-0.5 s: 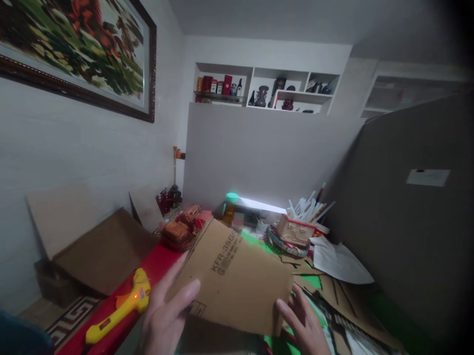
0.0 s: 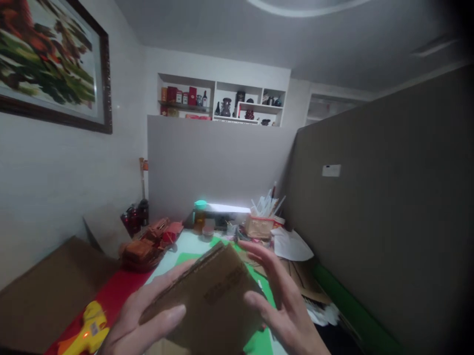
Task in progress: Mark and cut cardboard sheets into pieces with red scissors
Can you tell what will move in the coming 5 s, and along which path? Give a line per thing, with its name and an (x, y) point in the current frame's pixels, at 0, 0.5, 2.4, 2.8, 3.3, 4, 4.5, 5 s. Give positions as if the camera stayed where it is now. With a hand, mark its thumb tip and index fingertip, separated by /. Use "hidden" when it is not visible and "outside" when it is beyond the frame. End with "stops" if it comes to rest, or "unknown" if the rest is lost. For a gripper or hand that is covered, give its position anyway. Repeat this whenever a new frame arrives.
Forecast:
printed folded cardboard piece: (207, 301) (258, 332) hidden (186, 327) (180, 335) (180, 350) (182, 350) outside
red-handled scissors: hidden hidden (230, 324) (235, 325) (234, 334) outside outside outside
right hand: (245, 290)/(245, 248) (282, 314)/(279, 289) (236, 347)/(230, 338) outside/(239, 325) (254, 352)/(243, 327) outside outside outside

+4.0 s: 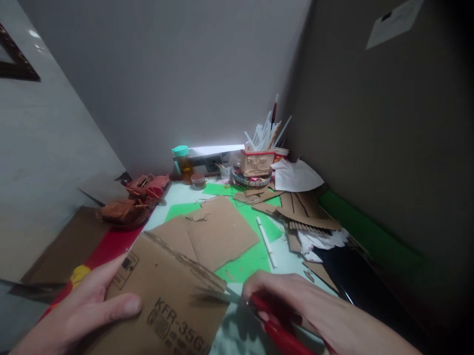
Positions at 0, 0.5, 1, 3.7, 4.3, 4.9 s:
printed folded cardboard piece: (167, 304) (169, 303) (175, 308) (193, 322) (197, 325) (202, 327)
red-handled scissors: (256, 311) (252, 310) (251, 313) (247, 320) (247, 321) (247, 324)
left hand: (135, 291)/(149, 247) (140, 289)/(156, 251) (147, 293)/(162, 258) (176, 311)/(186, 275) (188, 314)/(202, 279) (199, 323)/(214, 284)
right hand: outside/(248, 315) (263, 345)/(248, 320) (256, 343)/(241, 311) (232, 348)/(243, 341) (232, 345)/(242, 347) (231, 346)/(238, 344)

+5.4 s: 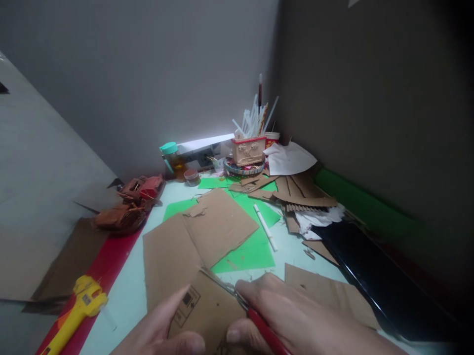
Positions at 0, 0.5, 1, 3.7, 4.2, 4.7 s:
printed folded cardboard piece: (208, 322) (212, 325) (219, 329) (134, 300) hidden hidden
red-handled scissors: (249, 311) (248, 310) (247, 310) (361, 354) (196, 238) (205, 226)
right hand: (235, 325)/(245, 326) (234, 326)/(246, 331) (227, 320)/(250, 322) outside/(336, 332) (204, 241)/(201, 233) (229, 342)/(225, 275)

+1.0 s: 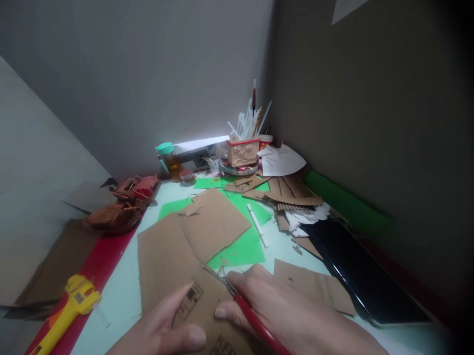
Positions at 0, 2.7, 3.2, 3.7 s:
printed folded cardboard piece: (211, 318) (129, 296) hidden hidden
red-handled scissors: (237, 298) (335, 332) (191, 236) (200, 224)
left hand: (206, 326)/(222, 278) (120, 254)/(140, 239) unknown
right hand: (219, 309)/(240, 312) outside/(316, 316) (199, 238)/(196, 231) (221, 331)/(218, 271)

